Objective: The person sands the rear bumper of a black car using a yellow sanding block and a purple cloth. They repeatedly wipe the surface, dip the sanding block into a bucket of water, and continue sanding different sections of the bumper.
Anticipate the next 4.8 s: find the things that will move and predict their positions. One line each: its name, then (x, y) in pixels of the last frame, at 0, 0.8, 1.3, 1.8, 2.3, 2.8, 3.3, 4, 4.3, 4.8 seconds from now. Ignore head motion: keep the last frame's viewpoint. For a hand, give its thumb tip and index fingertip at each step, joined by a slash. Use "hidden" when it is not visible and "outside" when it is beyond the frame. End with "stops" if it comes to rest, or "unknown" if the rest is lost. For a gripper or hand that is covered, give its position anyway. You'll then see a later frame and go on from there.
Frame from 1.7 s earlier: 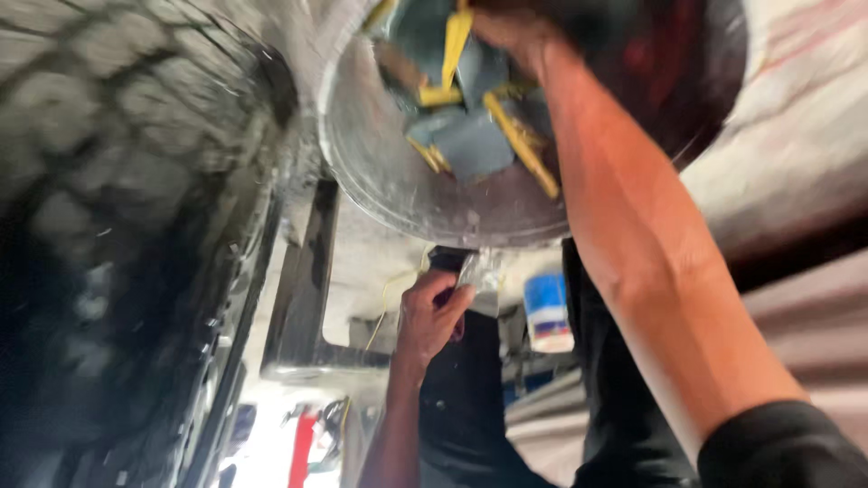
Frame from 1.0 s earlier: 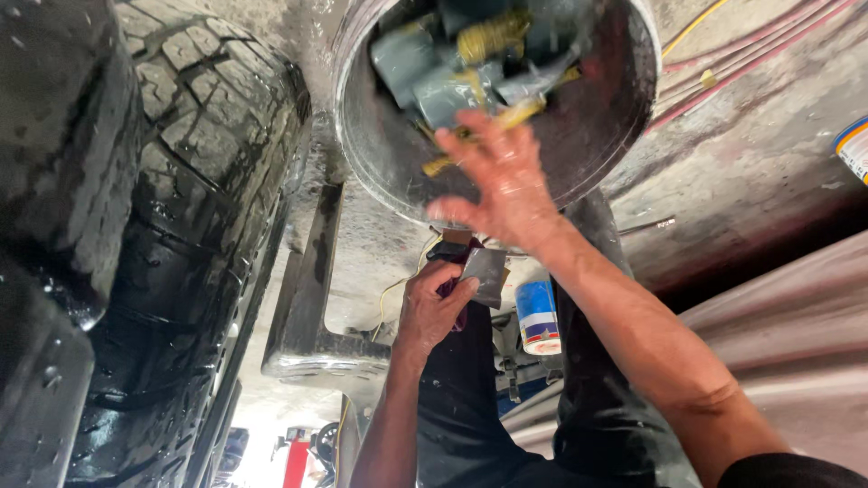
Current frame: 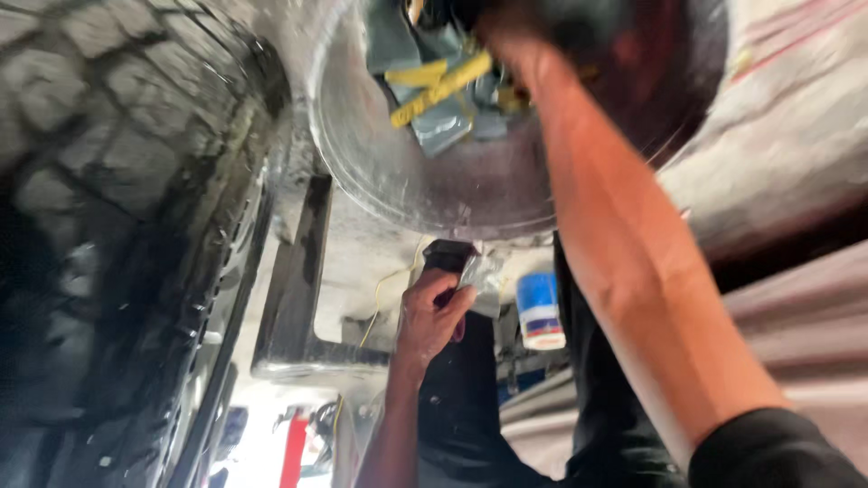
purple cloth: (454, 306) (459, 303) (461, 297) (447, 296) (465, 299) (461, 310) (419, 293) (380, 256) (326, 284) (330, 286)
worn gray folded sandpaper: (483, 281) (492, 281) (491, 274) (477, 274) (500, 274) (495, 283) (447, 296) (410, 177) (313, 215) (325, 244)
bunch of gray and yellow sandpaper scraps: (441, 81) (496, 113) (452, 72) (458, 87) (466, 109) (445, 73) (445, 73) (467, 127) (475, 148) (505, 152)
left hand: (473, 292)/(464, 288) (482, 290)/(471, 280) (482, 285)/(471, 277) (467, 280)/(462, 282) (488, 285)/(477, 278) (482, 294)/(471, 292) (435, 307)/(425, 298) (380, 215)/(376, 195) (313, 253)/(323, 244) (319, 271)/(330, 252)
right hand: (474, 27)/(485, 35) (508, 156)/(504, 89) (550, 6)/outside unknown

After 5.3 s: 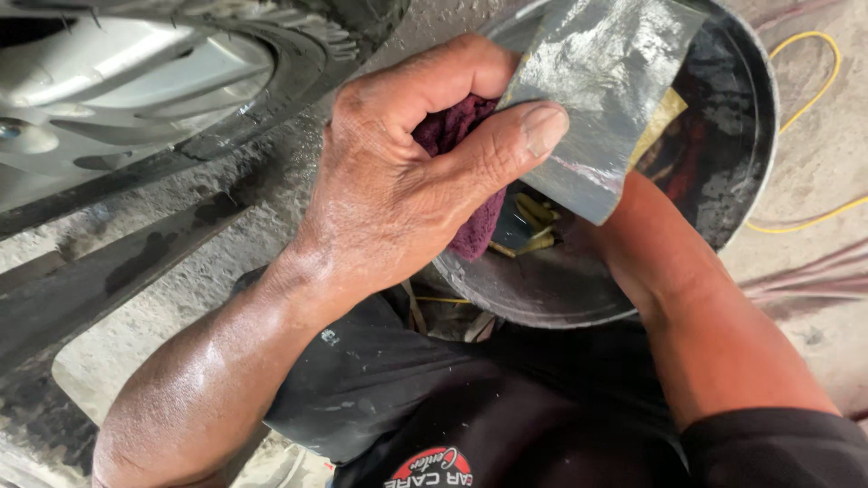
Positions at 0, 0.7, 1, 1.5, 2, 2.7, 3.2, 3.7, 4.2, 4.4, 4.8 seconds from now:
purple cloth: (465, 176) (465, 199) (457, 192) (453, 176) (439, 139) (511, 155) hidden hidden hidden (692, 115) (650, 39)
worn gray folded sandpaper: (604, 98) (593, 106) (592, 94) (583, 100) (569, 105) (565, 129) hidden hidden hidden hidden hidden
bunch of gray and yellow sandpaper scraps: (526, 224) (558, 225) (535, 258) (534, 237) (599, 222) (608, 174) (569, 168) (502, 219) stops
left hand: (555, 125)/(513, 142) (552, 112)/(511, 136) (548, 113)/(516, 131) (539, 117)/(507, 138) (521, 122)/(493, 121) (556, 186)/(544, 118) (546, 168)/(546, 113) (561, 178)/(561, 128) (548, 166)/(547, 126) (553, 171)/(551, 120) (542, 162)/(543, 99)
right hand: (489, 131)/(477, 94) (574, 160)/(554, 117) (535, 239)/(539, 203) (469, 147)/(461, 117) (671, 160)/(640, 100) (654, 148)/(651, 130) (622, 183)/(635, 133) (462, 202)/(449, 183) (577, 212)/(566, 186) (683, 153)/(690, 105) (603, 139)/(592, 96)

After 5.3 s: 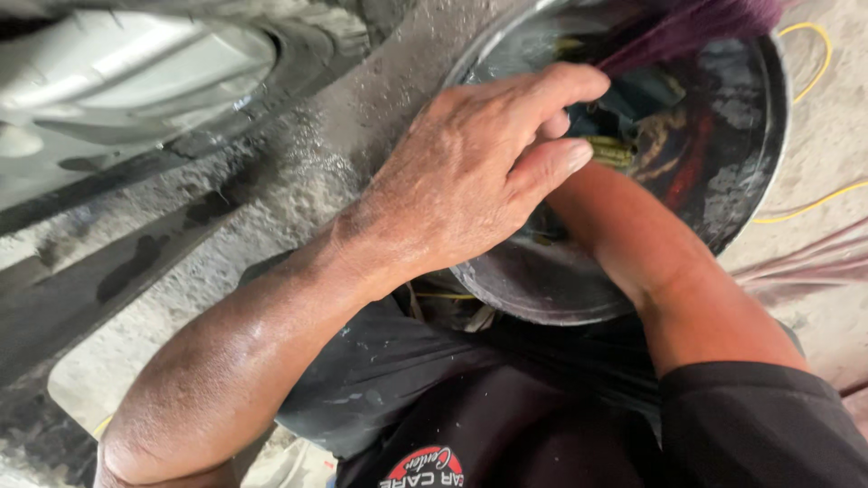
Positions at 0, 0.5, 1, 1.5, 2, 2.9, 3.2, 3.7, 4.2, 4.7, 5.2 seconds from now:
blue-gray sandpaper strip: hidden hidden (526, 178) (570, 80) (638, 55) (555, 36) hidden hidden hidden hidden hidden
gray-green sandpaper sheet with yellow back: hidden hidden hidden hidden hidden (519, 175) (615, 143) (610, 116) (600, 90) (580, 96) (582, 94)
left hand: (578, 152)/(590, 87) (568, 152)/(576, 103) (559, 143)/(568, 85) (530, 117)/(539, 62) (577, 94)/(592, 22) (515, 86)/(520, 14) (572, 106)/(527, 77) (585, 109)/(573, 109) (591, 106)/(590, 94) (583, 105)/(587, 98) (596, 109)/(585, 108)
right hand: (447, 141)/(433, 113) (482, 192)/(470, 165) (540, 202)/(519, 171) (547, 154)/(539, 102) (421, 166)/(418, 137) (549, 165)/(546, 161) (661, 145)/(639, 131) (622, 133)/(595, 105) (603, 107)/(632, 78) (593, 127)/(574, 107) (586, 138)/(571, 116)

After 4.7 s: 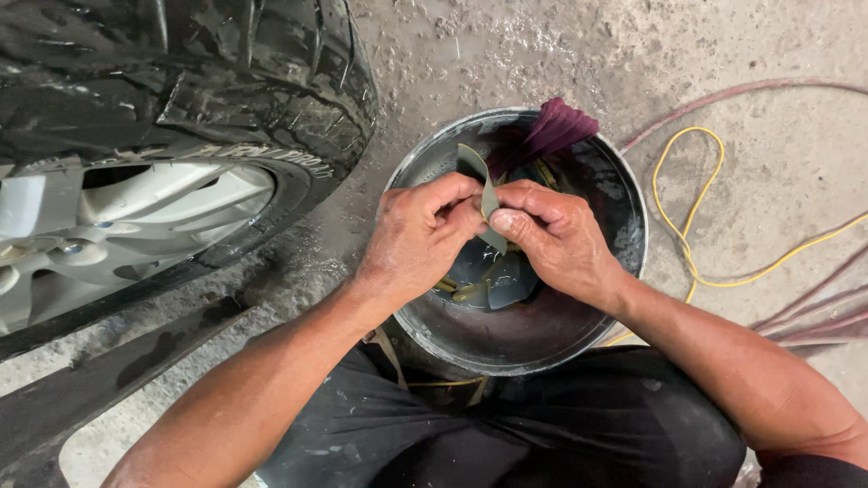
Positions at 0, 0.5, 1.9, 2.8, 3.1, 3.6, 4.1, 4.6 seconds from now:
gray-green sandpaper sheet with yellow back: (484, 198) (482, 196) (524, 167) hidden hidden (553, 216) hidden hidden
left hand: (480, 202)/(485, 198) (486, 204)/(481, 204) (471, 155)/(465, 165) (453, 200)/(445, 207) (443, 213)/(441, 223) (480, 163)/(497, 168) unknown
right hand: (500, 218)/(489, 206) (494, 225)/(487, 212) (531, 166)/(516, 153) (448, 175)/(441, 180) (457, 170)/(451, 176) (613, 126)/(562, 117) unknown

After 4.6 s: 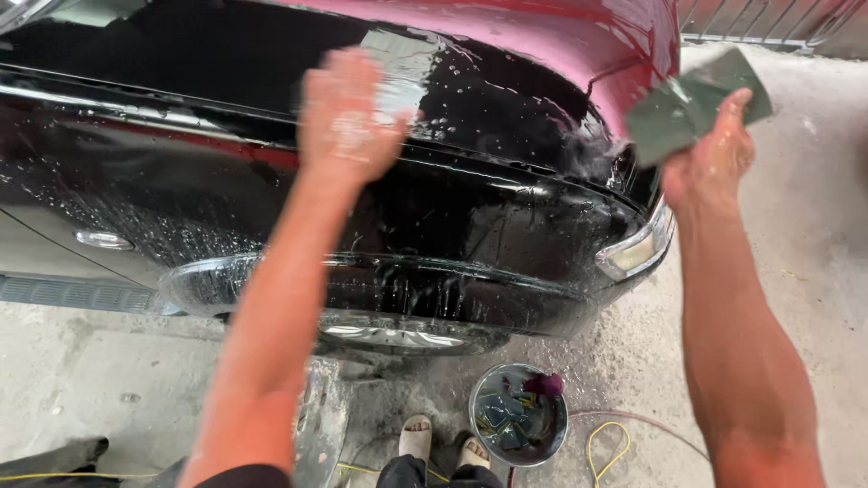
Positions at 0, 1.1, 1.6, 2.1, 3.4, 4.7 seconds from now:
gray-green sandpaper sheet with yellow back: (696, 106) (602, 124) (372, 81) (374, 85) (662, 150) (296, 54)
left hand: (414, 109)/(366, 48) (251, 115)/(231, 84) (243, 119)/(235, 87) (244, 123)/(234, 93) unknown
right hand: (745, 92)/(713, 82) (563, 137)/(572, 99) (360, 121)/(376, 76) (357, 127)/(377, 78) (649, 165)/(660, 153) (318, 97)/(298, 65)

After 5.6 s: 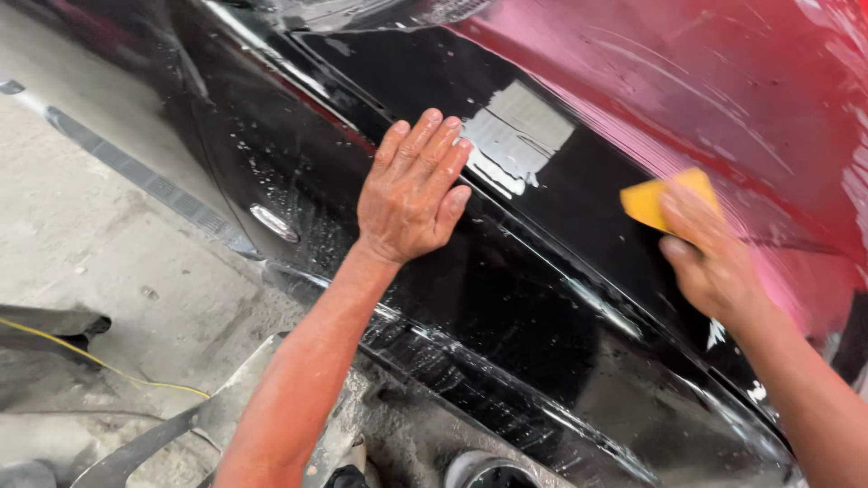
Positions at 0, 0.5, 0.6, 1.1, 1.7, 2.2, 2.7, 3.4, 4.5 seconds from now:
gray-green sandpaper sheet with yellow back: (670, 203) (634, 213) (633, 220) (534, 167) (585, 209) (611, 169) (461, 117) (607, 215) (771, 243)
left hand: (462, 184)/(462, 138) (441, 166)/(416, 99) (437, 165)/(412, 100) (392, 148)/(339, 96) (402, 151)/(363, 92) (449, 156)/(422, 90) (423, 156)/(424, 107) (475, 163)/(464, 122) (434, 151)/(438, 128)
right hand: (651, 238)/(643, 194) (626, 247)/(608, 200) (622, 257)/(606, 204) (533, 206)/(507, 153) (577, 243)/(552, 190) (589, 224)/(597, 164) (435, 178)/(469, 114) (582, 250)/(622, 209) (720, 234)/(714, 225)

